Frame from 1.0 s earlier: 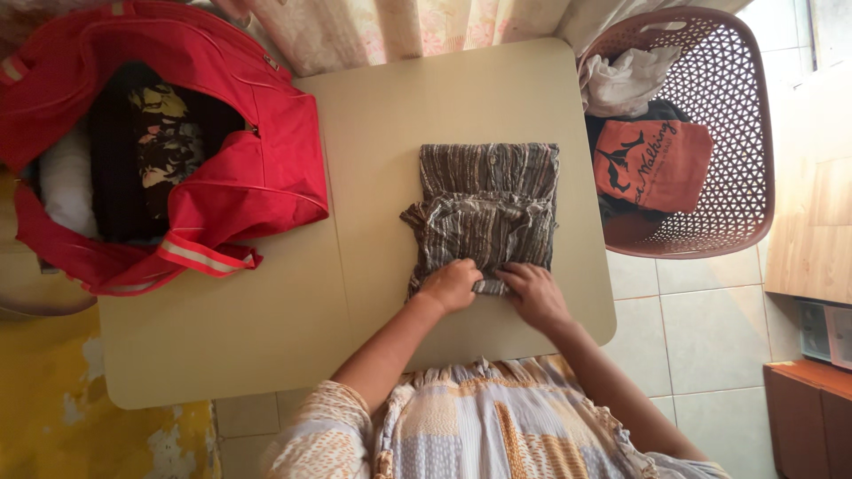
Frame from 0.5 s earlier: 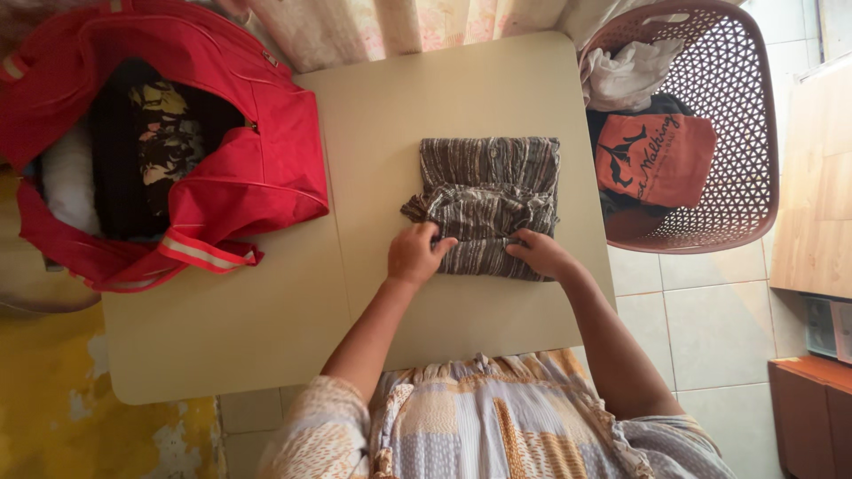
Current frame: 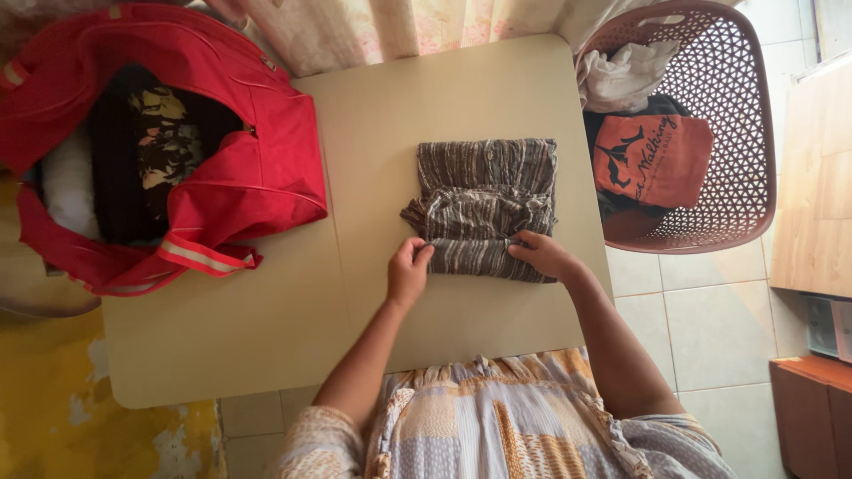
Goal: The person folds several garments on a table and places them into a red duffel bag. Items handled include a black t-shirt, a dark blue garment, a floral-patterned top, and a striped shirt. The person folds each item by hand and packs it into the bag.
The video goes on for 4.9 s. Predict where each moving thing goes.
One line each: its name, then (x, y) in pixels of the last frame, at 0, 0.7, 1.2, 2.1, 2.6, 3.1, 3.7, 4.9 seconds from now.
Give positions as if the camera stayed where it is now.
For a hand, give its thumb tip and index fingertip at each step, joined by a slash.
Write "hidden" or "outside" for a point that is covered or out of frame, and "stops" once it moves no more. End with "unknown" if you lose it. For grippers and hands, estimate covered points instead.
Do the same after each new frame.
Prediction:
dark striped shirt: (485, 210) (482, 206) (476, 220) (476, 216) (472, 241) (472, 253) (473, 252) (458, 261)
left hand: (431, 248)/(425, 246) (476, 255)/(485, 241) (483, 273)/(483, 246) (469, 249)/(467, 232) (466, 283)/(467, 261) (470, 298)/(468, 246) (466, 278)/(462, 241) (454, 268)/(457, 261)
right hand: (510, 250)/(513, 242) (505, 248)/(509, 233) (508, 275)/(502, 249) (498, 237)/(502, 219) (484, 266)/(489, 241) (476, 292)/(478, 249) (464, 282)/(473, 233) (453, 254)/(470, 241)

